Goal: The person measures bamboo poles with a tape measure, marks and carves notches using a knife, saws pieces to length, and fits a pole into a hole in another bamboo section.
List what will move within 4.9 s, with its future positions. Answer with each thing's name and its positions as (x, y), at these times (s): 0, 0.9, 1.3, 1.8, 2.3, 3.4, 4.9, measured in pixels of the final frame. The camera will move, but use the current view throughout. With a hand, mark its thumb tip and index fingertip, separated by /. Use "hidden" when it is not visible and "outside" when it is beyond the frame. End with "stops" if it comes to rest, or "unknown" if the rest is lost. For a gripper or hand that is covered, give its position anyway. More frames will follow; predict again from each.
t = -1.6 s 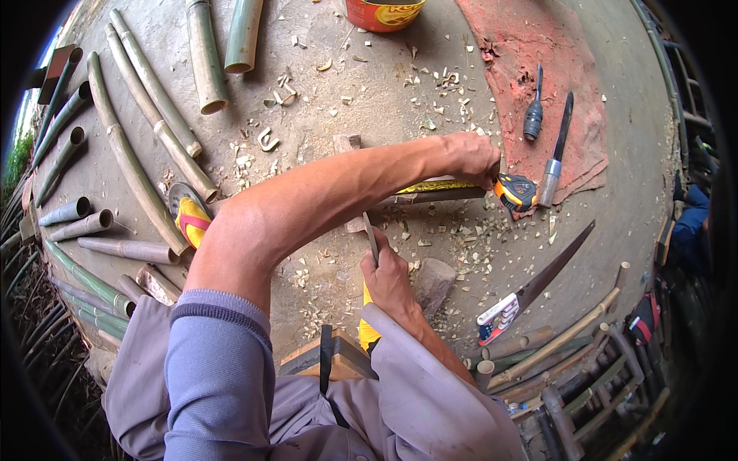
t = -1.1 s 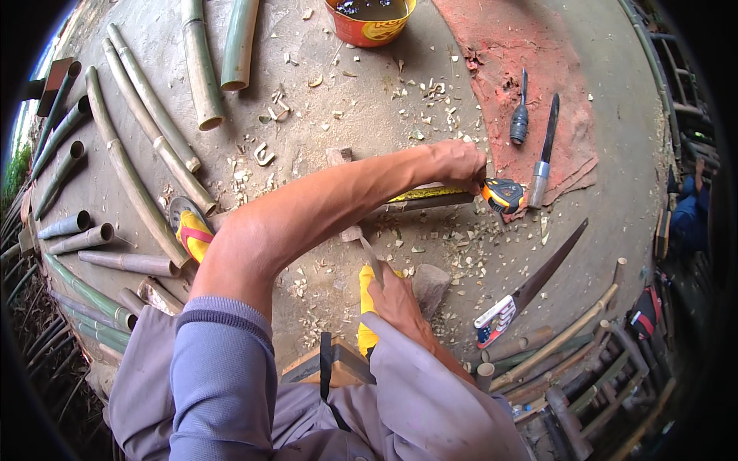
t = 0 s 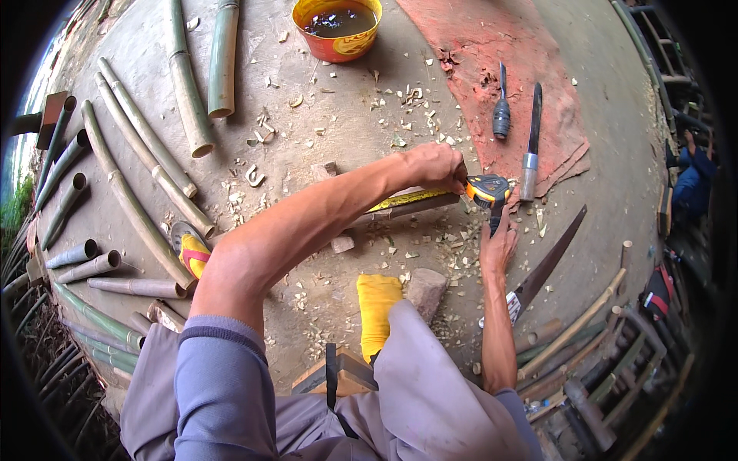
yellow and black tape measure: (488, 189) (444, 247) (465, 272) (470, 266) stops
curved knife with black wrapped handle: (497, 214) (496, 235) stops
brown notched bamboo section: (375, 214) (375, 214) (332, 213) (346, 86) (328, 200) (338, 227) (323, 246)
small wooden support block: (334, 207) (334, 207) (334, 207) (335, 216) (345, 183) (327, 198) (254, 285)
left hand: (460, 193)/(461, 183) (382, 255)/(367, 247) (311, 238)/(303, 203) (363, 138)/(320, 77) (352, 232)/(321, 209) (291, 188)/(298, 173) (339, 230)/(327, 223)
right hand: (487, 228)/(510, 206) (441, 258)/(444, 233) (460, 277)/(469, 259) (338, 241)/(350, 209) (385, 174)/(377, 153) (376, 356)/(385, 338) (384, 278)/(401, 256)

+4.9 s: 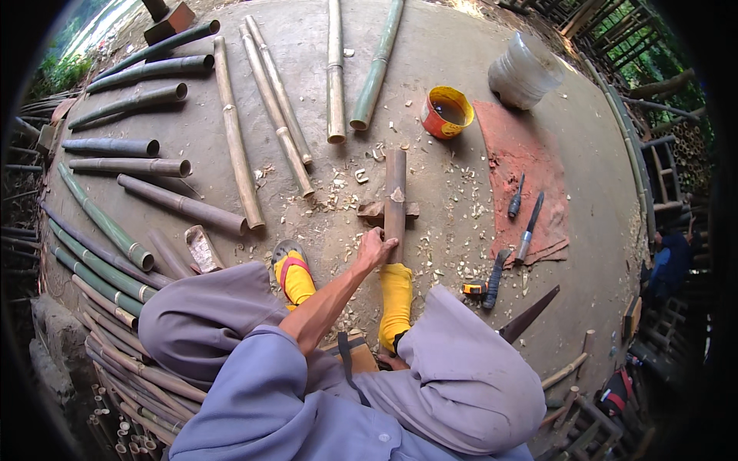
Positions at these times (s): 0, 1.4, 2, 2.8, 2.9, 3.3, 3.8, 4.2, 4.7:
thick green and tan bamboo pole: (234, 133) (357, 209) (398, 46) (407, 115) (414, 118) (443, 175) (514, 93) (515, 96) (533, 82)
left hand: (396, 239)/(384, 234) (330, 240)/(326, 212) (466, 99)/(461, 55) (566, 65)/(538, 45) (570, 72)/(545, 52) (588, 141)/(564, 95) (592, 181)/(563, 95) (589, 195)/(554, 78) (574, 172)/(522, 27)
right hand: (412, 285)/(427, 275) (449, 310)/(456, 288) (505, 255)/(520, 234) (398, 221)/(395, 187) (398, 218)/(394, 182) (429, 221)/(432, 195) (432, 251)/(435, 234) (423, 260)/(426, 242) (419, 271)/(422, 253)

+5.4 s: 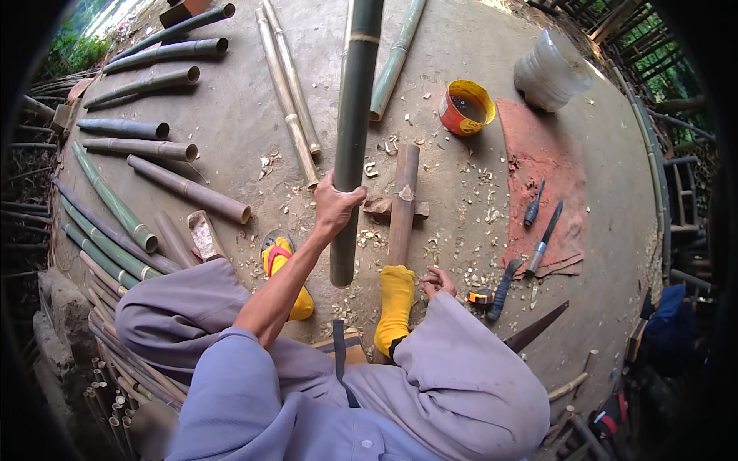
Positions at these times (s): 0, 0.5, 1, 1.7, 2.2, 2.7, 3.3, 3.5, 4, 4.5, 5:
thick green and tan bamboo pole: (353, 127) (275, 145) (275, 117) stops
long tan bamboo pole: (285, 101) (285, 101) (292, 93) (379, 175) (557, 124) (482, 99) (516, 121) (535, 120) (552, 199) (536, 177) (537, 185)
left hand: (365, 189)/(354, 182) (294, 174)/(289, 180) (312, 168)/(296, 143) (401, 269)/(403, 245) (502, 149)/(520, 108) unknown
right hand: (425, 284)/(429, 268) (422, 292)/(425, 276) (419, 282)/(421, 266) (447, 285)/(446, 272) (551, 300)/(560, 271) (405, 225)/(415, 204) (453, 222)/(469, 183) (439, 230)/(455, 190) (422, 223)/(431, 203) (435, 211)/(438, 204) (434, 214)/(438, 206)

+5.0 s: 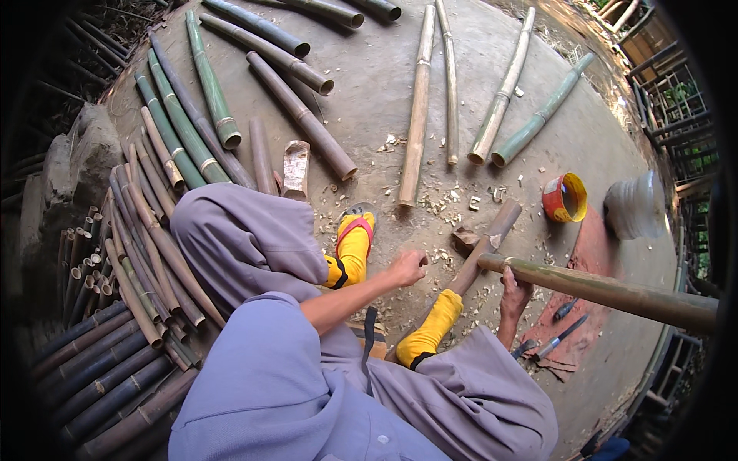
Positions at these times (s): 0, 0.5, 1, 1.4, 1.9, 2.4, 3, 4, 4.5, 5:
long tan bamboo pole: (600, 290) (609, 281) (618, 276) (612, 272) (622, 279) (637, 252) (631, 291) (626, 258) (615, 227) (516, 175)
left hand: (422, 271)/(423, 263) (459, 279)/(458, 272) (461, 296)/(462, 291) (461, 300)/(462, 294) (506, 275)/(506, 268) (469, 271)/(470, 263) (457, 273)/(458, 267) (460, 251)/(463, 242) (555, 290)/(567, 230) (535, 224)/(538, 204)
right hand: (507, 268)/(511, 264) (505, 264)/(511, 260) (504, 264)/(511, 260) (509, 262)/(514, 259) (504, 266)/(513, 259) (498, 260)/(504, 257) (498, 271)/(506, 260) (493, 266)/(501, 257) (492, 266)/(505, 252) (513, 310)/(523, 303)

